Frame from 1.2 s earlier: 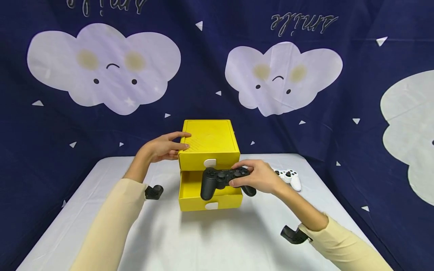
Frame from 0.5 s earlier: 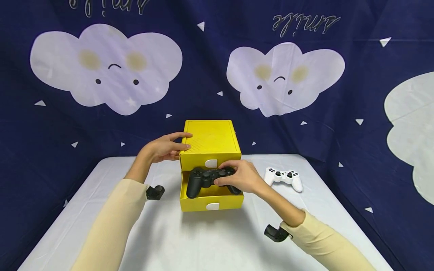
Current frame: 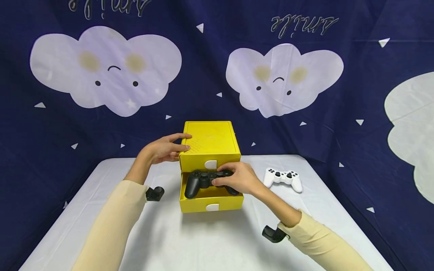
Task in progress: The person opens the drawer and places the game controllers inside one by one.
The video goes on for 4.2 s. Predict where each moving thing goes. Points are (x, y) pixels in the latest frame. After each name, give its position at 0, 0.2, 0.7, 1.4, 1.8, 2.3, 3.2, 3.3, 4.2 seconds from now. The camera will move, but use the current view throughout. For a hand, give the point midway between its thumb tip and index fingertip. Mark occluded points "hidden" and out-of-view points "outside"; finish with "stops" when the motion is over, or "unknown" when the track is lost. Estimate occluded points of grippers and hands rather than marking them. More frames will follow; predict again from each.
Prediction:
right hand: (215, 178) (215, 179) (214, 180) (214, 184) (215, 188) (224, 183) (237, 185) (237, 185) (235, 181)

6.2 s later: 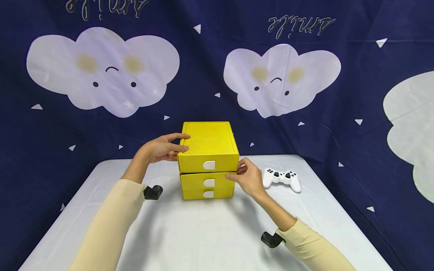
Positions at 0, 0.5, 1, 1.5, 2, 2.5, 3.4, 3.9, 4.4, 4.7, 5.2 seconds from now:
yellow drawer with white handle: (207, 193) (207, 193) (207, 193) (207, 193) (207, 193) (207, 192) (208, 196) (209, 203) (208, 211) stops
right hand: (232, 173) (232, 171) (233, 175) (226, 184) (214, 194) (213, 196) (213, 199) (214, 209) (214, 221) stops

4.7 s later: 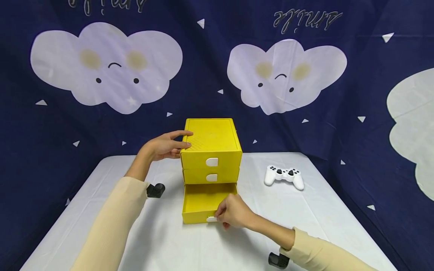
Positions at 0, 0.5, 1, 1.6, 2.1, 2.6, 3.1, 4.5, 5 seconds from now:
right hand: (218, 220) (216, 219) (233, 189) (266, 165) (286, 161) (292, 168) (290, 173) (287, 178) (284, 176)

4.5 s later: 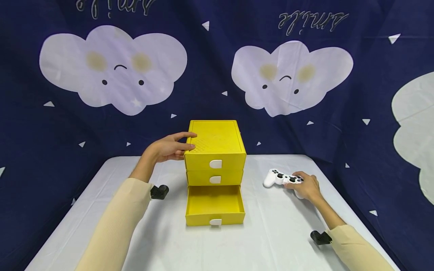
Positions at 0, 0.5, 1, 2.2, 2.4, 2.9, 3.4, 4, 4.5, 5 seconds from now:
white game controller: (285, 179) (283, 177) (277, 180) (230, 190) (221, 192) (216, 193) (214, 195) (213, 198) stops
right hand: (291, 180) (288, 178) (281, 181) (234, 195) (226, 196) (220, 196) (220, 198) (219, 201) (219, 202) (231, 200)

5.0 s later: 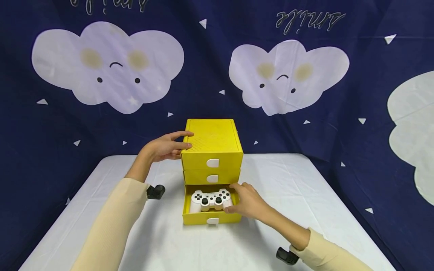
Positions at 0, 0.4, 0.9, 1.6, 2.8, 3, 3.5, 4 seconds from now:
yellow drawer with white handle: (212, 214) (212, 214) (212, 214) (211, 210) (211, 194) stops
right hand: (228, 199) (237, 206) (238, 199) (236, 197) (235, 187) stops

